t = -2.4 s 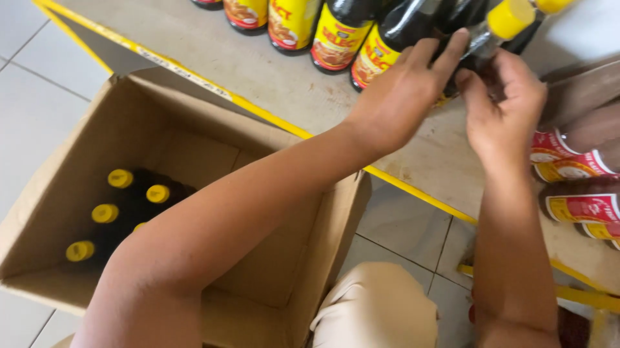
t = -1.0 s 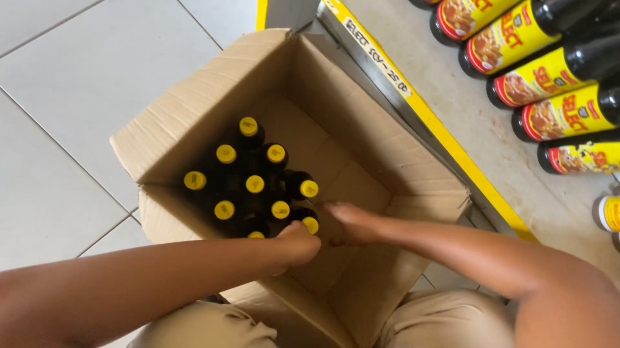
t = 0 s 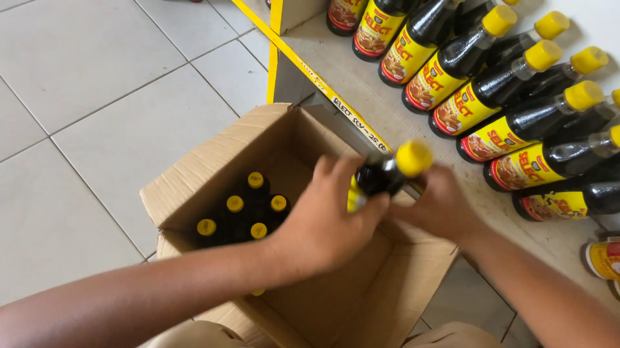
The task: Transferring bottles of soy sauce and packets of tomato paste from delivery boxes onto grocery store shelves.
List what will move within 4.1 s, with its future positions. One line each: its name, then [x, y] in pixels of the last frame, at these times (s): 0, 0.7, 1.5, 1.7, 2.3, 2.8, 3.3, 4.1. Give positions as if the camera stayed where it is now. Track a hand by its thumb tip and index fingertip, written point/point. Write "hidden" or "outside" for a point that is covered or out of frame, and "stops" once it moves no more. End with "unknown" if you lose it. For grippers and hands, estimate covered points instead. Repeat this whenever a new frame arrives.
yellow-capped soy sauce bottle: [378, 179] [348, 2] [322, 34] stops
yellow-capped soy sauce bottle: [306, 229] [306, 229] [306, 229] [306, 229] [302, 224] [333, 183] [392, 16] [378, 28]
left hand: [381, 204]/[362, 161] [327, 28]/outside [311, 187]/[307, 160] [296, 224]/[298, 208] [301, 233]/[296, 227] [338, 199]/[321, 172] [387, 35]/outside [371, 55]/[358, 18]
right hand: [379, 206]/[378, 171] [342, 31]/[350, 3] [335, 149]/[332, 136] [327, 205]/[319, 195] [298, 241]/[296, 212] [331, 208]/[331, 180] [377, 45]/[392, 28] [376, 55]/[406, 15]

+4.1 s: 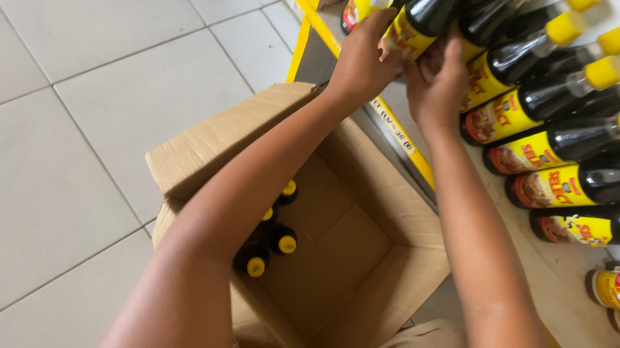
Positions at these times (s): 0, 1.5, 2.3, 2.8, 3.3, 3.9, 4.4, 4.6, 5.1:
yellow-capped soy sauce bottle: [418, 27] [372, 72] stops
yellow-capped soy sauce bottle: [287, 191] [322, 182] [444, 62] [445, 56] [406, 92] stops
yellow-capped soy sauce bottle: [282, 241] [282, 241] [282, 241] [282, 241] [282, 241] [278, 242] [300, 233] [316, 211] [472, 126]
left hand: [399, 56]/[392, 14] [326, 182]/[309, 171] [437, 63]/[436, 31] [429, 65]/[434, 30] [365, 149]/[371, 137] [275, 252]/[273, 240] [303, 243]/[290, 227] [330, 212]/[316, 194] [490, 121]/[475, 75]
right hand: [404, 57]/[444, 18] [320, 198]/[323, 171] [428, 80]/[447, 59] [431, 78]/[467, 41] [408, 131]/[424, 113] [287, 255]/[281, 219] [303, 246]/[295, 218] [330, 222]/[326, 195] [479, 125]/[484, 119]

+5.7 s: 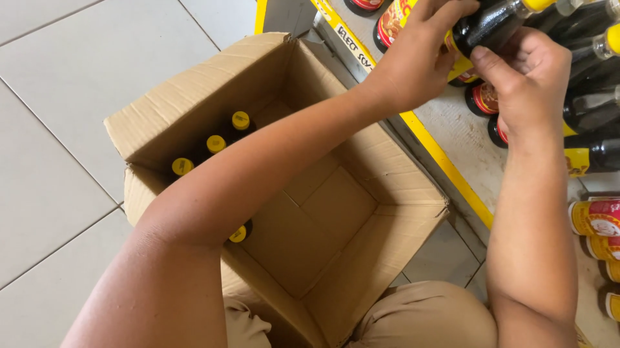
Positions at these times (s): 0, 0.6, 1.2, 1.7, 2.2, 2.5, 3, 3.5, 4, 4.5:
yellow-capped soy sauce bottle: [480, 34] [465, 50] [450, 62] stops
yellow-capped soy sauce bottle: [240, 188] [240, 188] [240, 188] [249, 192] [286, 167] [492, 104] [521, 91] [501, 93] stops
yellow-capped soy sauce bottle: [242, 124] [242, 124] [242, 124] [242, 124] [242, 124] [242, 124] [242, 124] [242, 124] [242, 124] [259, 136]
left hand: [448, 54]/[472, 2] [424, 90]/[434, 44] [271, 157]/[250, 170] [267, 154]/[253, 169] [296, 114]/[279, 146] [471, 75]/[450, 92] [496, 101]/[506, 64] [445, 112]/[462, 82] [267, 108]/[255, 118] [258, 143]/[259, 140]
right hand: [477, 52]/[479, 34] [478, 56]/[490, 44] [260, 200]/[251, 175] [250, 208]/[250, 180] [288, 191]/[289, 148] [446, 138]/[481, 83] [486, 118]/[508, 94] [480, 126]/[511, 106] [318, 146]/[338, 137] [248, 156]/[260, 127]

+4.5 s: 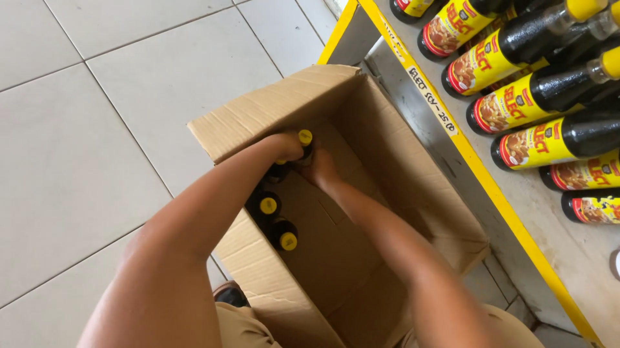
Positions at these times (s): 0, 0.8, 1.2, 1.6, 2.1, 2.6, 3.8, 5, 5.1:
yellow-capped soy sauce bottle: [303, 147] [411, 152] [589, 173] [591, 168] [598, 170] [566, 164] stops
yellow-capped soy sauce bottle: [279, 169] hidden hidden hidden hidden hidden [350, 167] [619, 208] [615, 204]
left hand: [298, 154]/[298, 151] [417, 162]/[413, 130] [536, 197]/[566, 151] [545, 189]/[558, 148] [536, 193]/[544, 159] [339, 117]/[322, 114] [341, 147]/[346, 152] [582, 207]/outside [577, 205]/outside
right hand: [291, 165]/[305, 138] [406, 178]/[414, 148] [580, 215]/[599, 170] [567, 195]/[603, 163] [573, 195]/outside [470, 170]/[486, 153] [350, 187]/[354, 161] [609, 232]/outside [605, 230]/outside

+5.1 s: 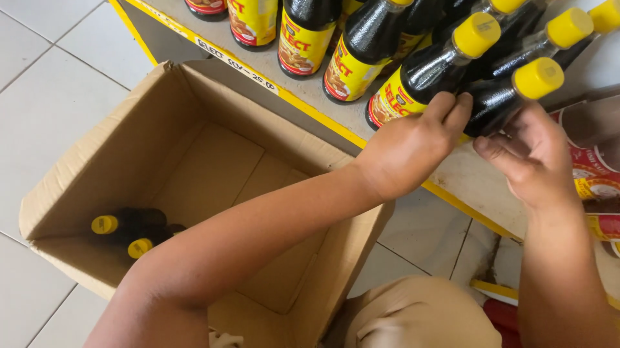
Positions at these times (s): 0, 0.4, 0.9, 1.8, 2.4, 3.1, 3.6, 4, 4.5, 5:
yellow-capped soy sauce bottle: [492, 104] [468, 117] stops
yellow-capped soy sauce bottle: [162, 291] [162, 291] [162, 291] [214, 248] [226, 216] [536, 156] [573, 125] [582, 111] [578, 108] hidden
left hand: [438, 133]/[464, 94] [381, 160]/[386, 137] [223, 180]/[203, 180] [217, 250]/[227, 237] [236, 215]/[245, 197] [508, 195]/[492, 139] [527, 188]/[499, 131] [523, 181]/[495, 143] [521, 184]/[499, 149] [277, 154]/[262, 159]
right hand: [477, 144]/[490, 106] [492, 152]/[532, 120] [260, 232]/[243, 210] [228, 255]/[216, 230] [267, 223]/[255, 198] [497, 192]/[522, 167] [550, 162]/[545, 143] [516, 150]/[528, 143] [506, 155]/[529, 142] [333, 201]/[332, 175]

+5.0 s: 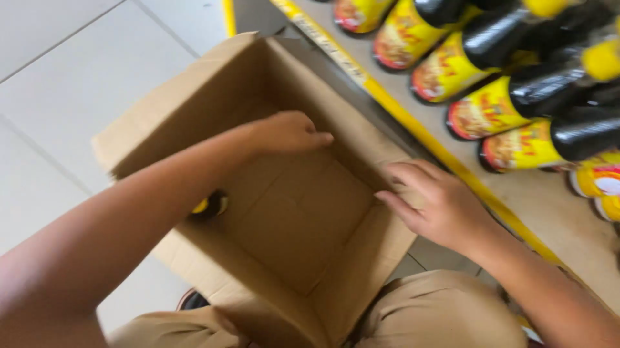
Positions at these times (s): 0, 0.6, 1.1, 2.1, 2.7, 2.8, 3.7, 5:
yellow-capped soy sauce bottle: [208, 204] [222, 191] [237, 182] [571, 143] [610, 152] [611, 152] [534, 152] [534, 152]
yellow-capped soy sauce bottle: [185, 170] [185, 170] [185, 170] [185, 170] [185, 170] [185, 170] [185, 170] [303, 134]
left hand: [329, 142]/[310, 144] [239, 176]/[225, 166] [233, 196]/[233, 177] [510, 184]/[536, 116] [534, 180]/[565, 133] [522, 173]/[569, 137] [261, 116]/[249, 117] [294, 166]/[315, 127]
right hand: [384, 196]/[390, 171] [243, 207]/[232, 174] [246, 198]/[237, 171] [508, 201]/[534, 153] [527, 187]/[562, 162] [527, 187]/[562, 164] [312, 167]/[300, 141] [320, 166]/[324, 131]

